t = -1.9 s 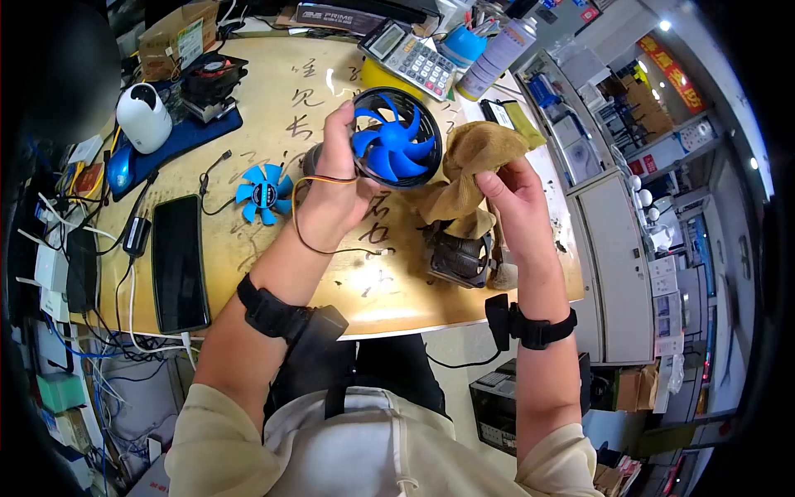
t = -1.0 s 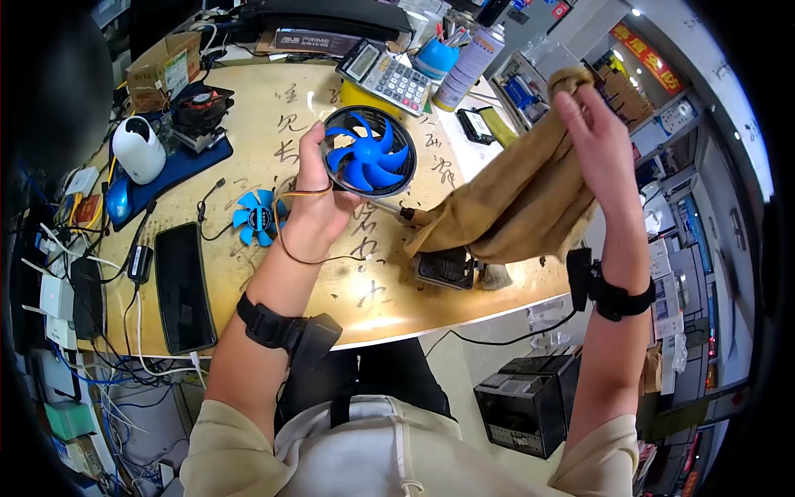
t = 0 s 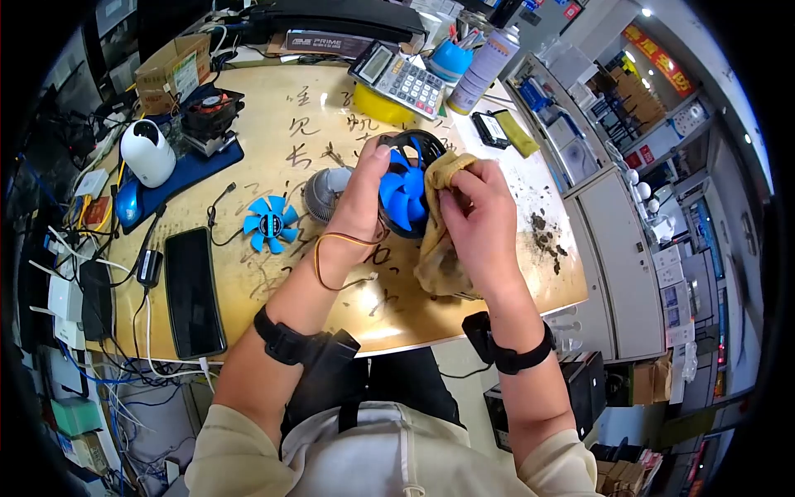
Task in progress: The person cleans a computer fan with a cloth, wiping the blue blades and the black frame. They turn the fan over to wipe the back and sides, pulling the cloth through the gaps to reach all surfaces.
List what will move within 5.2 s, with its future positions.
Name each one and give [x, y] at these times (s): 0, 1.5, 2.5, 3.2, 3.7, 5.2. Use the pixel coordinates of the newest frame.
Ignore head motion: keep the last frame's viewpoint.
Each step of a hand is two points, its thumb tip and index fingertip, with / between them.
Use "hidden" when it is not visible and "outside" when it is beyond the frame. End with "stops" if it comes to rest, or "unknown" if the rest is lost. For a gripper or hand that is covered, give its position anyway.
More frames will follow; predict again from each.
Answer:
round black fan with blue blades: [409, 184] [403, 183] [403, 190] [405, 203] [414, 198] [402, 185]
tan cleaning cloth: [442, 230] [421, 243] [416, 239] [425, 231] [430, 243] [418, 225]
left hand: [377, 143]/[412, 145] [385, 150]/[420, 154] [396, 157]/[423, 168] [403, 160]/[431, 163] [413, 171]/[423, 160] [388, 149]/[420, 152]
right hand: [442, 192]/[448, 179] [413, 217]/[416, 194] [411, 218]/[408, 207] [428, 202]/[431, 181] [440, 178]/[444, 178] [430, 192]/[429, 176]

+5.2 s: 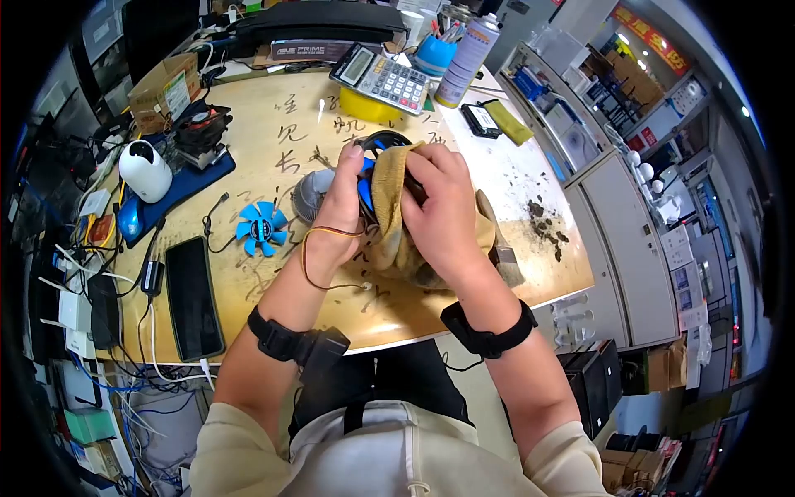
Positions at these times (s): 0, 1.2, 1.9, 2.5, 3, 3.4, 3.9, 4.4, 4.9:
round black fan with blue blades: [376, 180] [373, 180] [390, 186] [381, 181] [390, 187] [396, 189] [392, 192] [397, 187] [402, 178]
tan cleaning cloth: [395, 217] [406, 221] [409, 233] [415, 228] [408, 229] [414, 227] [405, 234] [414, 222] [411, 230]
left hand: [358, 146]/[394, 146] [353, 145]/[384, 147] [374, 160]/[392, 148] [373, 160]/[389, 148] [385, 166]/[401, 154] [382, 163]/[399, 149] [390, 164]/[406, 152] [387, 163]/[404, 148] [405, 180]/[402, 149]
right hand: [405, 184]/[402, 168] [411, 205]/[409, 175] [425, 203]/[426, 188] [414, 208]/[421, 174] [411, 204]/[412, 185] [429, 192]/[438, 188] [409, 211]/[415, 174] [425, 209]/[431, 173] [410, 207]/[410, 186]

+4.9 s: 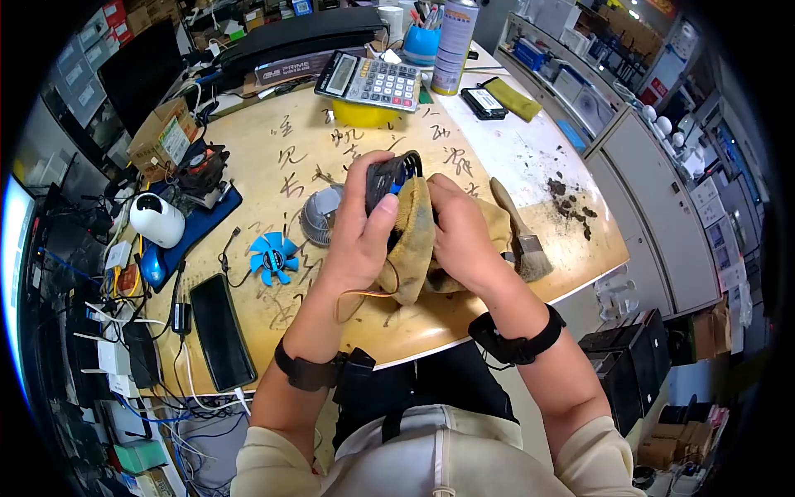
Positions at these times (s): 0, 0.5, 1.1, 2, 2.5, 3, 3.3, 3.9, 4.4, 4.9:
left hand: [393, 194]/[387, 159] [386, 194]/[373, 150] [385, 187]/[363, 153] [394, 199]/[379, 160] [392, 211]/[379, 165] [388, 194]/[372, 156] [373, 174]/[367, 153] [389, 199]/[372, 159] [389, 201]/[381, 162] [394, 206]/[385, 164]
right hand: [411, 217]/[408, 193] [414, 206]/[414, 192] [423, 201]/[420, 183] [421, 222]/[417, 199] [426, 220]/[410, 199] [419, 218]/[419, 203] [418, 215]/[424, 163] [414, 210]/[413, 172] [431, 217]/[423, 190] [432, 209]/[423, 178]

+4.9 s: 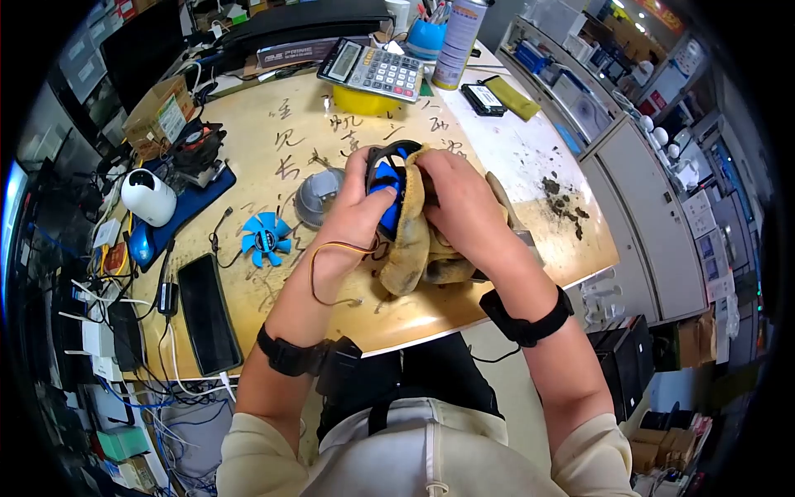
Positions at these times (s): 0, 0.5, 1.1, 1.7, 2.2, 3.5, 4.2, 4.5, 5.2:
round black fan with blue blades: [388, 185] [397, 177] [400, 180] [397, 176] [391, 172] [403, 176] [412, 146] [383, 165] [416, 202]
tan cleaning cloth: [412, 230] [476, 199] [420, 228] [493, 194] [416, 219] [434, 213] [451, 185] [446, 216] [446, 210]
left hand: [394, 189]/[386, 148] [377, 176]/[378, 136] [391, 186]/[381, 140] [369, 179]/[373, 143] [379, 181]/[367, 136] [372, 167]/[371, 138] [374, 165]/[374, 129] [366, 165]/[352, 131] [435, 262]/[424, 144]
right hand: [431, 195]/[424, 164] [489, 162]/[488, 143] [436, 200]/[440, 169] [524, 161]/[509, 148] [439, 198]/[436, 176] [435, 182]/[424, 167] [424, 179]/[452, 140] [419, 210]/[432, 149] [443, 156]/[420, 138]

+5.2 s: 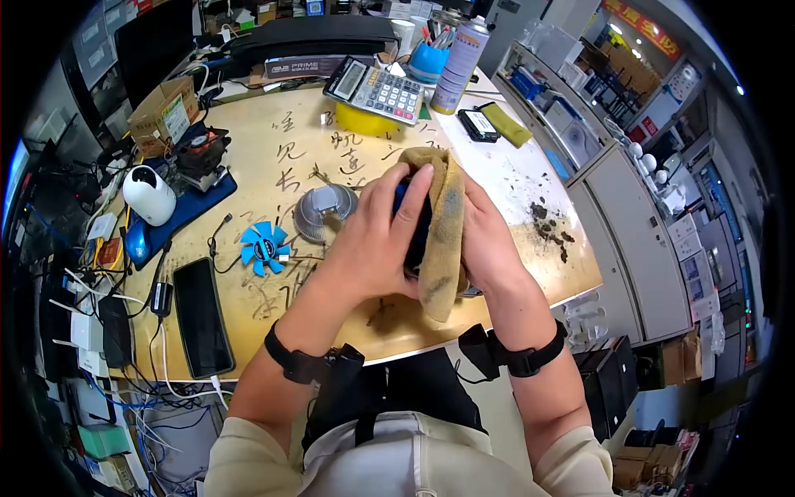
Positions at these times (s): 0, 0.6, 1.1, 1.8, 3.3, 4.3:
round black fan with blue blades: [415, 221] [370, 194] [377, 195] [364, 207] [341, 182] [332, 202]
tan cleaning cloth: [442, 230] [409, 232] [404, 239] [393, 264] [347, 237] [354, 237]
left hand: [429, 278]/[427, 169] [337, 185]/[365, 145] [366, 184]/[387, 171] [329, 162]/[345, 167] [341, 198]/[379, 184] [305, 169]/[337, 172]
right hand: [443, 180]/[422, 163] [408, 239]/[395, 190] [397, 218]/[398, 177] [379, 243]/[389, 204] [355, 213]/[353, 175] [362, 251]/[346, 212]

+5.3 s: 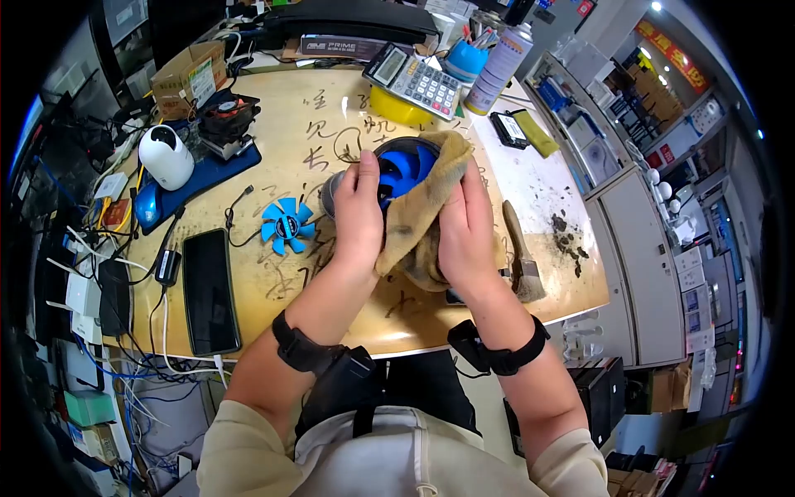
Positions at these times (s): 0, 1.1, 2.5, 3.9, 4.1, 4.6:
round black fan with blue blades: [402, 174] [424, 195] [454, 175] [464, 180] [453, 186] [444, 203]
tan cleaning cloth: [422, 211] [451, 219] [466, 228] [474, 234] stops
left hand: [362, 148]/[389, 163] [418, 171]/[420, 161] [480, 218]/[438, 135] [478, 222]/[458, 141] [474, 223]/[458, 151] [443, 202]/[449, 154]
right hand: [443, 183]/[442, 150] [452, 165]/[462, 165] [481, 177]/[483, 162] [485, 182]/[486, 172] [489, 185]/[496, 174] [498, 181]/[503, 173]

